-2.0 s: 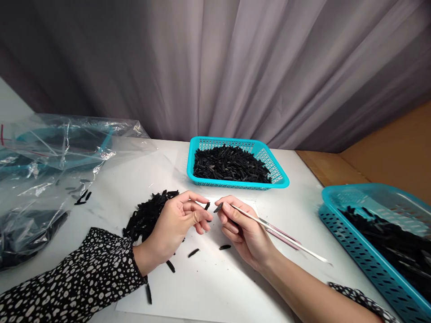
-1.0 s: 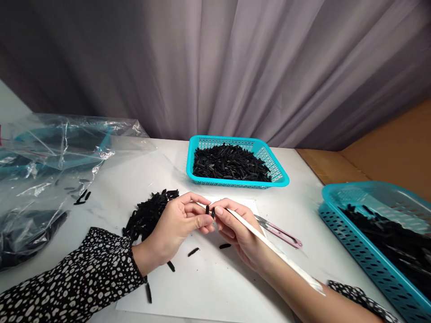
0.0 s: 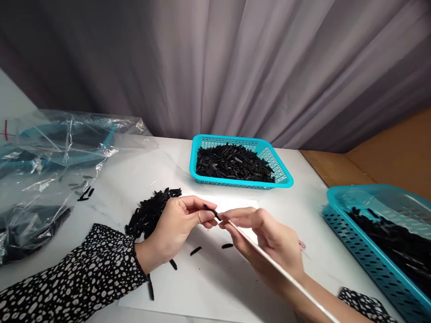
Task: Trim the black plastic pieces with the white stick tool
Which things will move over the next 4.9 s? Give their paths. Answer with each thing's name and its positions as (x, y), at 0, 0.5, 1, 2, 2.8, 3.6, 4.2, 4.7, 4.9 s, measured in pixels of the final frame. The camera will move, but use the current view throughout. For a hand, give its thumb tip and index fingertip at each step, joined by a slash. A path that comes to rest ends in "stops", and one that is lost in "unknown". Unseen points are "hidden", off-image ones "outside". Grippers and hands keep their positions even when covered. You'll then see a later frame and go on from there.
white stick tool: (279, 271) (273, 272) (252, 274) (272, 264) (253, 264) (270, 240) (274, 237) (277, 243) (277, 244)
small black plastic piece: (213, 213) (214, 215) (214, 215) (217, 211) (209, 210) (215, 212) (220, 207) stops
small black plastic piece: (210, 218) (210, 218) (210, 218) (210, 218) (210, 218) (210, 218) (210, 218) (212, 210) (211, 202)
left hand: (217, 212)/(216, 209) (218, 214)/(217, 212) (219, 213)/(218, 212) (216, 216)/(213, 211) (221, 213)/(219, 214) (220, 219)/(219, 210) (208, 212)/(213, 213) (208, 209)/(209, 216) (214, 204)/(209, 206)
right hand: (229, 228)/(231, 230) (230, 231)/(229, 240) (232, 232)/(221, 238) (242, 205)/(230, 206) (219, 214)/(224, 218) (221, 204)/(222, 222) (224, 204)/(224, 212) (226, 204)/(220, 204) (226, 204)/(221, 205)

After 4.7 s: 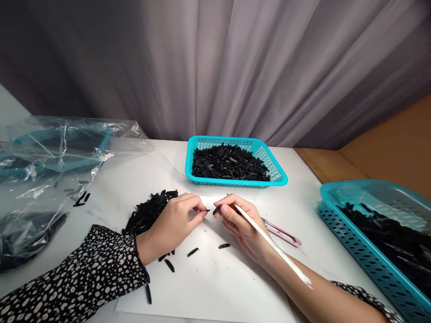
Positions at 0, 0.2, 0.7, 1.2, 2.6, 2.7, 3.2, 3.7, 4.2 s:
white stick tool: (271, 242) (270, 243) (279, 233) (265, 243) (263, 248) (263, 250) (271, 239) (274, 232) (257, 259)
left hand: (204, 210)/(205, 217) (209, 205)/(205, 207) (212, 210)/(206, 205) (210, 216)/(204, 209) (213, 219)/(202, 219) (212, 221)/(202, 219) (176, 237)/(176, 244) (177, 241)/(175, 247) (209, 208)/(201, 212)
right hand: (220, 205)/(215, 205) (221, 205)/(216, 206) (225, 198)/(221, 212) (215, 210)/(215, 213) (212, 214)/(212, 220) (211, 216)/(212, 221) (218, 213)/(212, 214) (224, 206)/(215, 215) (205, 217)/(208, 219)

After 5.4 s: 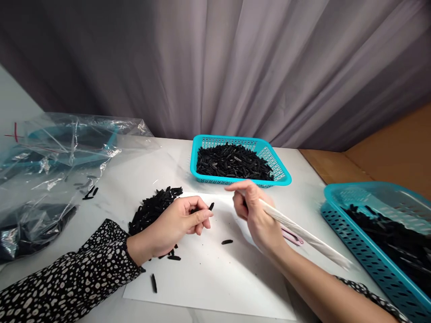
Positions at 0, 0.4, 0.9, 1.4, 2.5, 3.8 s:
white stick tool: (300, 231) (291, 209) (257, 274) (254, 271) hidden (266, 227)
small black plastic piece: (211, 206) (206, 204) (207, 215) (206, 218) (208, 211) (219, 205)
left hand: (214, 212)/(206, 219) (204, 207)/(198, 216) (199, 223)/(195, 226) (200, 224)/(197, 228) (202, 220)/(196, 224) (209, 208)/(207, 206)
right hand: (246, 181)/(225, 191) (245, 157)/(226, 148) (224, 230)/(220, 239) (223, 232)/(217, 241) unknown

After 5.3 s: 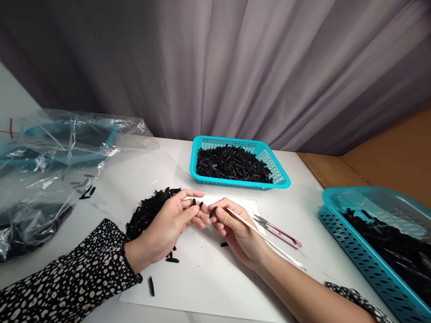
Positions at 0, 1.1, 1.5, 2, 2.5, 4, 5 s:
left hand: (204, 204)/(204, 197) (217, 220)/(204, 213) (210, 207)/(203, 212) (207, 207)/(202, 210) (209, 212)/(201, 219) (201, 204)/(199, 196) (214, 215)/(208, 205)
right hand: (216, 208)/(211, 211) (214, 209)/(215, 220) (216, 206)/(216, 218) (217, 205)/(213, 208) (216, 206)/(212, 208) (217, 206)/(211, 207) (209, 209)/(209, 218)

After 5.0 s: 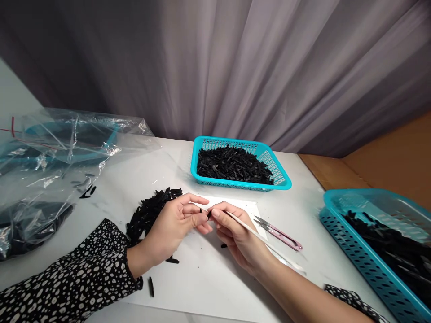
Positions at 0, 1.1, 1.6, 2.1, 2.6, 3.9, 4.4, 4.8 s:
white stick tool: (265, 242) (266, 238) (270, 237) (264, 238) (265, 239) (278, 241) (266, 237) (248, 232)
left hand: (215, 216)/(209, 205) (211, 208)/(201, 209) (207, 209)/(210, 202) (209, 216)/(207, 204) (197, 215)/(199, 202) (195, 219)/(189, 227) (200, 195)/(193, 203) (205, 201)/(201, 201)
right hand: (210, 210)/(210, 218) (216, 207)/(213, 214) (218, 207)/(213, 210) (216, 204)/(211, 216) (214, 209)/(210, 212) (221, 214)/(214, 217) (218, 201)/(213, 214) (212, 204)/(211, 215)

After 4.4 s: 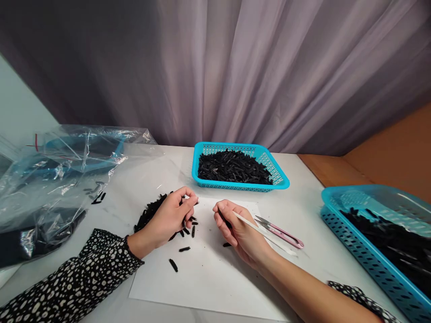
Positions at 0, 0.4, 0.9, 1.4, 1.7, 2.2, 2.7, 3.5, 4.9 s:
white stick tool: (263, 232) (246, 228) (251, 236) (257, 237) (257, 236) (262, 234) (255, 236) (246, 247) (241, 247)
handful of black plastic pieces: (186, 221) (191, 222) (191, 229) (192, 232) (191, 226) (187, 221) (189, 217) (191, 230) (194, 228)
left hand: (201, 196)/(195, 204) (206, 201)/(203, 202) (207, 205)/(204, 217) (209, 210)/(208, 223) (211, 220)/(208, 221) (201, 211)/(201, 210) (206, 209)/(199, 209) (208, 205)/(209, 223) (207, 209)/(211, 204)
right hand: (217, 201)/(214, 213) (211, 203)/(212, 214) (212, 205)/(215, 216) (214, 203)/(211, 215) (217, 204)/(213, 204) (217, 205)/(211, 207) (212, 206)/(212, 219) (213, 208)/(214, 212) (206, 212)/(205, 215)

